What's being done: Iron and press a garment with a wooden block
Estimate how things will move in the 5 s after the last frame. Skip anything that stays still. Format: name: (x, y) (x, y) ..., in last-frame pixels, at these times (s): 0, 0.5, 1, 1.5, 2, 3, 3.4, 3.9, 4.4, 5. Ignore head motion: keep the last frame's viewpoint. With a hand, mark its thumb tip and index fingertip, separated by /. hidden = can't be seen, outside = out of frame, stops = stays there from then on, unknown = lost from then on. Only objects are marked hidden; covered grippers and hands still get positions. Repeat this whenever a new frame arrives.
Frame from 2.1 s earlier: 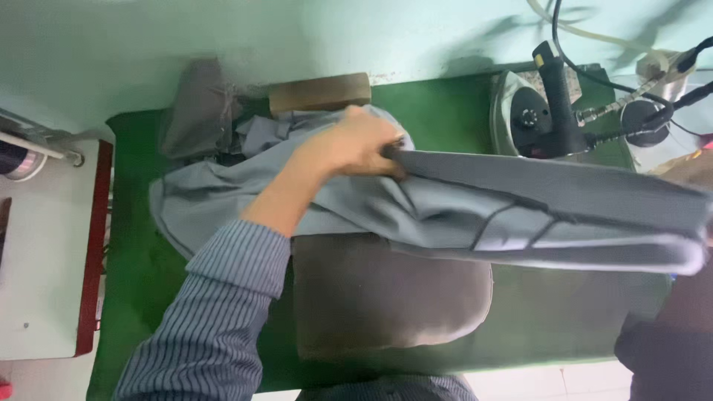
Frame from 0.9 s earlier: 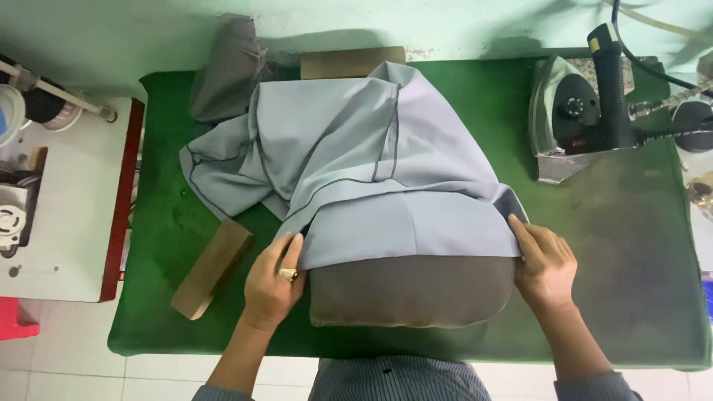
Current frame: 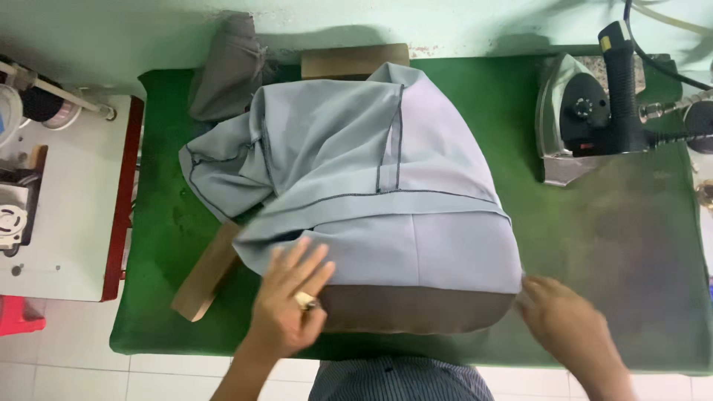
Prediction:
steam iron with black handle: (593, 108) (593, 108) (593, 108) (593, 108) (593, 108) (593, 104) (578, 155) (395, 263) (336, 267) (486, 279)
wooden pressing block: (209, 271) (209, 271) (209, 271) (209, 271) (209, 271) (209, 271) (209, 271) (209, 271) (210, 264) (322, 283)
left hand: (319, 299)/(335, 271) (422, 329)/(421, 267) (301, 308)/(300, 274) (302, 273)/(307, 251) (347, 224)/(336, 197) (454, 327)/(436, 262) (380, 311)/(361, 258) (296, 320)/(308, 282) (231, 282)/(202, 250) (339, 315)/(341, 267)
right hand: (526, 310)/(525, 278) (429, 250)/(426, 207) (427, 251)/(420, 221) (369, 293)/(354, 245) (386, 280)/(374, 233) (584, 56)/(601, 65) (557, 117)/(596, 144) (315, 308)/(370, 291) (237, 322)/(290, 285) (440, 263)/(489, 276)

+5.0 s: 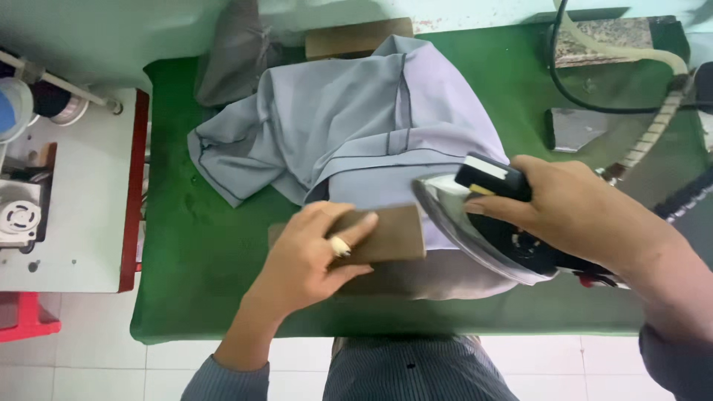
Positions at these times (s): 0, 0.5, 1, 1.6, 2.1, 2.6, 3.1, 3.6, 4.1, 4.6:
light blue-grey garment: (356, 139) (356, 139) (356, 139) (356, 139) (364, 159) (374, 156) (342, 114) (375, 161) (392, 145) (453, 86)
steam iron with black handle: (513, 228) (611, 242) (641, 104) (604, 81) stops
wooden pressing block: (351, 237) (447, 243) (446, 224) (231, 239) (228, 256) stops
left hand: (368, 271)/(369, 221) (468, 277)/(494, 236) (472, 257)/(499, 217) (248, 254)/(227, 228) (283, 239)/(291, 230) (380, 185)/(383, 158) (148, 82)/(148, 76) (259, 237)/(236, 223) (353, 222)/(358, 217) (297, 181)/(292, 189)
right hand: (469, 208)/(518, 220) (594, 210)/(619, 221) (670, 34)/(669, 82) (585, 23)/(606, 26) (358, 286)/(367, 236) (411, 243)/(400, 228) (566, 169)/(555, 151) (565, 231)/(545, 219) (582, 195)/(574, 191) (679, 118)/(664, 88)

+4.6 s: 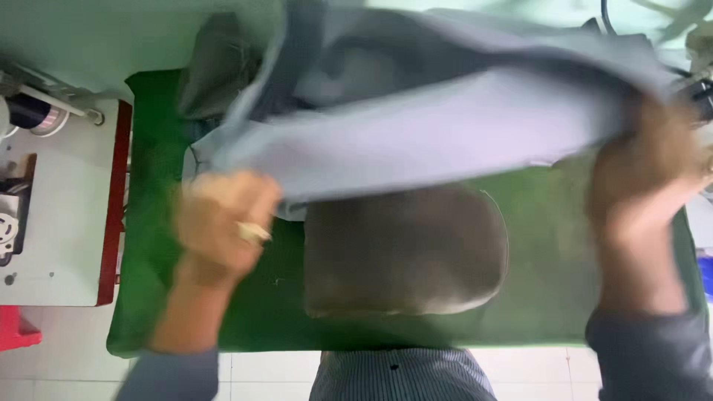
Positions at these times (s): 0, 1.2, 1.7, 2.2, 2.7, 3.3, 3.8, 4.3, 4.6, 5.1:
light blue-grey garment: (418, 111) (351, 165) stops
steam iron with black handle: (574, 105) (574, 105) (574, 105) (572, 123) (456, 241) (315, 233) (423, 241) (519, 247) (578, 253) (584, 120)
wooden pressing block: (206, 271) (206, 271) (206, 271) (206, 271) (206, 271) (208, 265) (248, 240) (316, 248) (418, 250) (464, 243)
left hand: (259, 206)/(257, 212) (284, 273)/(282, 234) (348, 257)/(329, 210) (366, 270)/(342, 225) (318, 272)/(293, 234) (237, 272)/(207, 244) (258, 255)/(243, 214) (353, 281)/(363, 234) (453, 288)/(475, 245) (479, 276)/(518, 249)
right hand: (632, 144)/(617, 116) (540, 251)/(553, 220) (564, 168)/(593, 130) (557, 79)/(581, 111) (422, 260)/(458, 249) (232, 272)/(276, 237) (376, 254)/(390, 249) (497, 229)/(522, 240) (558, 229)/(588, 233) (592, 63)/(602, 79)

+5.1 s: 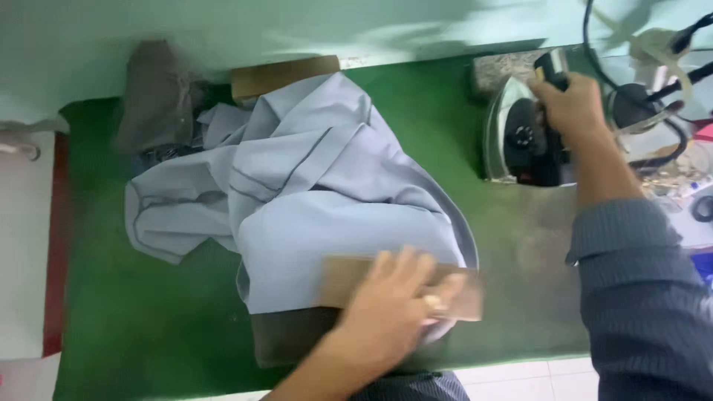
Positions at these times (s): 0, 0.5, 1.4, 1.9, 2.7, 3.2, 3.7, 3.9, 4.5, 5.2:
light blue-grey garment: (310, 198) (310, 198) (214, 246) (367, 226) (305, 204) (312, 203) (302, 204) (304, 204) (297, 216) (296, 214)
steam iron with black handle: (528, 134) (510, 124) (517, 121) stops
wooden pressing block: (401, 287) (147, 312) (143, 329) stops
left hand: (423, 315)/(460, 286) (168, 325)/(134, 301) (237, 351)/(210, 321) (326, 198)/(333, 177) (217, 304)/(217, 303) (190, 296)/(198, 279) (212, 292)/(215, 274) (202, 282)/(196, 274) (179, 299)/(180, 280) (174, 308)/(234, 299)
right hand: (526, 84)/(537, 99) (479, 83)/(493, 68) (296, 358)/(310, 357) (387, 199)/(415, 209) (473, 259)/(458, 258) (479, 277)/(481, 298) (470, 286)/(465, 258) (480, 279)/(488, 266) (476, 284)/(470, 265) (242, 323)/(240, 265)

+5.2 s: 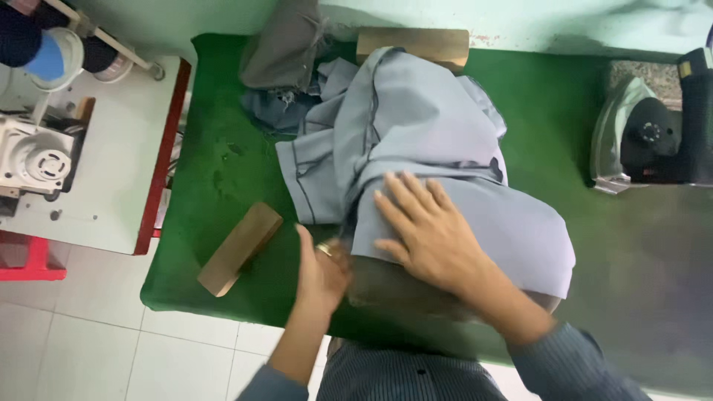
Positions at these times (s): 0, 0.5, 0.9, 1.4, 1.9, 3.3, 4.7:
steam iron with black handle: (655, 131) (655, 131) (655, 131) (661, 131) (655, 280) (525, 259) (657, 131)
wooden pressing block: (239, 248) (239, 248) (239, 248) (239, 248) (239, 248) (313, 221) (385, 245)
left hand: (302, 228)/(345, 237) (309, 245)/(298, 233) (443, 274)/(438, 220) (530, 328)/(532, 267) (451, 265)/(434, 205) (325, 239)/(315, 197) (407, 284)/(424, 236)
right hand: (373, 253)/(376, 202) (389, 263)/(378, 214) (530, 254)/(546, 209) (684, 76)/(695, 100) (673, 256)/(684, 255) (464, 279)/(509, 268) (686, 59)/(687, 98)

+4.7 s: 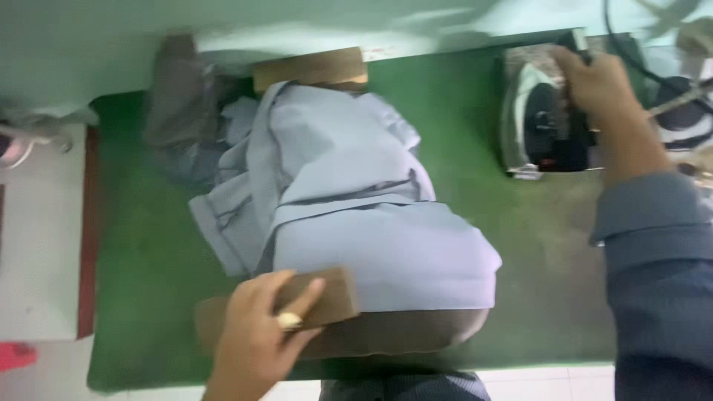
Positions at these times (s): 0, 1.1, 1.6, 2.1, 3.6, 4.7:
light blue-grey garment: (340, 200) (324, 211) (339, 198) (334, 149) (348, 211) (342, 202)
steam iron with black handle: (546, 117) (547, 123) (547, 123) (547, 123) (547, 123) (565, 159)
wooden pressing block: (278, 309) (153, 347) stops
left hand: (318, 336)/(319, 288) (230, 313)/(233, 300) (306, 173)/(320, 180) (71, 243)/(82, 206) (371, 365)/(367, 322) (440, 385)/(437, 323)
right hand: (548, 49)/(560, 84) (275, 314)/(260, 305) (317, 301)/(303, 294) (623, 233)/(612, 245) (448, 360)/(465, 295) (551, 129)/(592, 180)

